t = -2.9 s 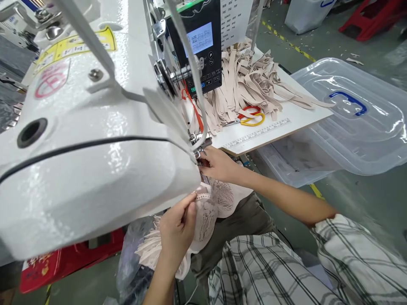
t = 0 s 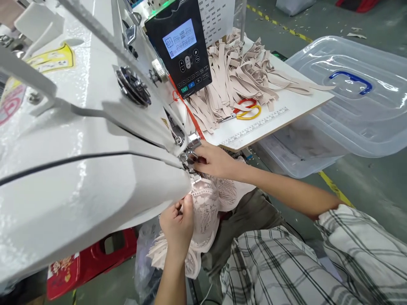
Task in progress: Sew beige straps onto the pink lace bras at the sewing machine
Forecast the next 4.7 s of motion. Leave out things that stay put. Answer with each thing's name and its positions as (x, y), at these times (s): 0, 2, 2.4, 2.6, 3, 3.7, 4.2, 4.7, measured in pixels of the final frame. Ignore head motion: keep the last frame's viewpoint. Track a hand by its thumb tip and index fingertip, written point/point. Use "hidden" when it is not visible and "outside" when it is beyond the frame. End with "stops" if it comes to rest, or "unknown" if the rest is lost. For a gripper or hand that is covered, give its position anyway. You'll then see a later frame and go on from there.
pink lace bra: (210, 202) hidden (231, 211) (232, 208) (232, 209) (224, 219) (233, 199) (222, 207)
beige strap: hidden hidden (220, 216) (225, 225) (224, 228) (216, 232) (217, 225) (212, 229)

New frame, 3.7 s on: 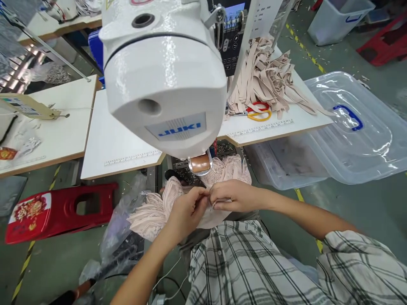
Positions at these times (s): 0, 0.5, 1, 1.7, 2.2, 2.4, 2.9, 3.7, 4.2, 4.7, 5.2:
pink lace bra: (219, 191) (230, 178) (222, 179) (215, 191) (214, 188) (214, 189) (206, 183) (202, 179) (214, 176) (220, 177) (222, 176)
beige strap: (210, 199) (210, 196) (208, 194) (209, 184) (209, 183) (208, 182) (201, 165) (202, 167) hidden hidden hidden
left hand: (205, 198)/(210, 197) (204, 197)/(207, 202) (205, 190)/(208, 194) (203, 189)/(208, 188) (204, 185)/(210, 181) (206, 182)/(208, 189) (189, 177)/(201, 168) (188, 172)/(201, 167) (198, 173)/(203, 163) (197, 170)/(201, 158) (198, 173)/(204, 161)
right hand: (214, 207)/(213, 208) (213, 204)/(215, 207) (211, 198)/(205, 200) (212, 182)/(213, 188) (213, 188)/(209, 190) (210, 182)/(208, 186) (205, 163)/(215, 168) (210, 162)/(203, 162) (214, 160)/(204, 153) (207, 153)/(198, 148) (209, 153)/(198, 145)

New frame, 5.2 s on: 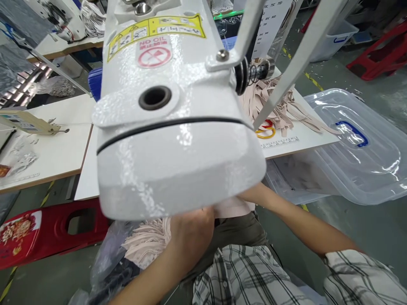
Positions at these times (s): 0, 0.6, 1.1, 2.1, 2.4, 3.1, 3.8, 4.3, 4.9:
pink lace bra: (230, 208) (221, 205) (223, 220) (208, 220) (214, 217) (229, 220) (216, 226) (209, 220) (209, 217)
red and yellow scissors: (265, 130) (265, 130) hidden hidden hidden (257, 131) (244, 233) (219, 237) (214, 238)
beige strap: hidden hidden (210, 225) (189, 212) (194, 212) (202, 214) (195, 218) (195, 214) (193, 213)
left hand: (203, 204)/(209, 189) (196, 204)/(201, 197) (202, 225)/(208, 232) (188, 214)/(193, 214) (191, 215)/(198, 216) (204, 219)/(203, 227) (193, 215)/(198, 213) (193, 217)/(199, 220) (194, 215)/(198, 217)
right hand: (215, 180)/(203, 172) (213, 183)/(202, 172) (219, 241)/(228, 246) (196, 222)/(193, 216) (196, 212)/(193, 207) (260, 131)/(254, 125) (251, 229)/(244, 215) (226, 230)/(220, 221) (222, 234)/(215, 222)

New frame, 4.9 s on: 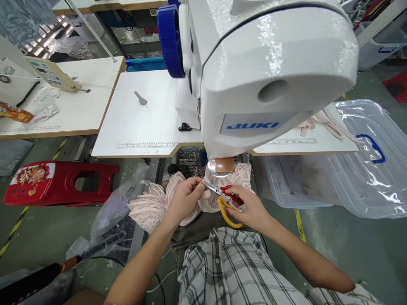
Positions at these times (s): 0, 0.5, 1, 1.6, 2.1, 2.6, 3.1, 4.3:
pink lace bra: (219, 188) (220, 191) (230, 192) (245, 193) (237, 175) (238, 174) (234, 175) (240, 174)
red and yellow scissors: (226, 201) (245, 198) (277, 127) stops
beige strap: (205, 182) (200, 174) (195, 170) (234, 170) hidden hidden hidden hidden
left hand: (207, 182)/(208, 187) (198, 180)/(200, 181) (199, 180)/(201, 183) (228, 176)/(227, 178) (220, 166)/(220, 167) (219, 167)/(219, 164) (216, 167)/(214, 168) (220, 166)/(220, 164)
right hand: (227, 206)/(222, 195) (244, 199)/(239, 191) (259, 150)/(256, 145) (238, 161)/(242, 163) (228, 144)/(232, 145) (229, 142)/(233, 144) (225, 142)/(225, 143) (237, 141)/(237, 148)

